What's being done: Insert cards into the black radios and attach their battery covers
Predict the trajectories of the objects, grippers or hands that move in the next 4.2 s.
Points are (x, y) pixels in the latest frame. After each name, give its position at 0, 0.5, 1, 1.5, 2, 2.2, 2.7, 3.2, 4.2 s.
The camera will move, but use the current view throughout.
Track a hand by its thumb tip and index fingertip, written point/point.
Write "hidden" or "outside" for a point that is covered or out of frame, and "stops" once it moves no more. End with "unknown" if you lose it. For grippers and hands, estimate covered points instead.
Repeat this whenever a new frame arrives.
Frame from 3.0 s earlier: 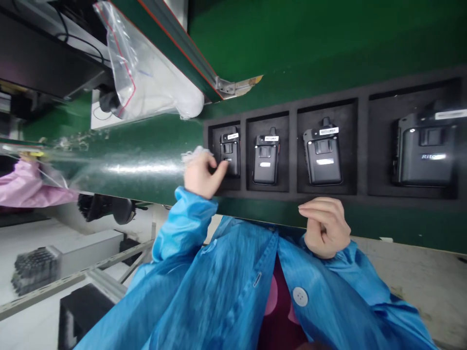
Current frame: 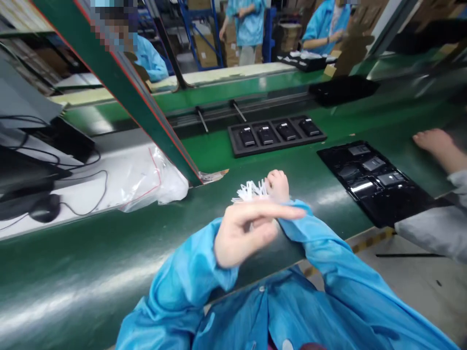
bunch of small white plastic pieces: (252, 194) (249, 204) (247, 209) (247, 204) (247, 203) (244, 202) (244, 200) stops
left hand: (276, 227)/(280, 217) (240, 205)/(239, 213) (238, 206)/(240, 210) (238, 204)/(241, 205) (237, 203)/(240, 201) (236, 201)/(237, 203) (244, 200)/(244, 189) (251, 204)/(245, 207) (243, 203)/(241, 204)
right hand: (261, 179)/(265, 180) (242, 200)/(229, 202) (246, 202)/(240, 198) (249, 198)/(245, 191) (247, 197)/(243, 191) (244, 204)/(240, 193) (244, 197)/(243, 187) (248, 196)/(244, 189) (246, 197)/(243, 191)

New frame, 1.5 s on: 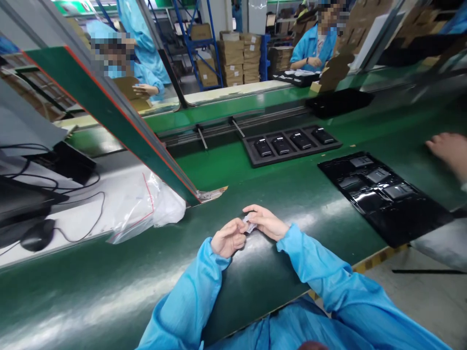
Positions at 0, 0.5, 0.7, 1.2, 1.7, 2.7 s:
left hand: (238, 227)/(242, 226) (237, 224)/(241, 222) (237, 222)/(238, 224) (245, 222)/(244, 208) (252, 225)/(246, 227) (244, 223)/(242, 224)

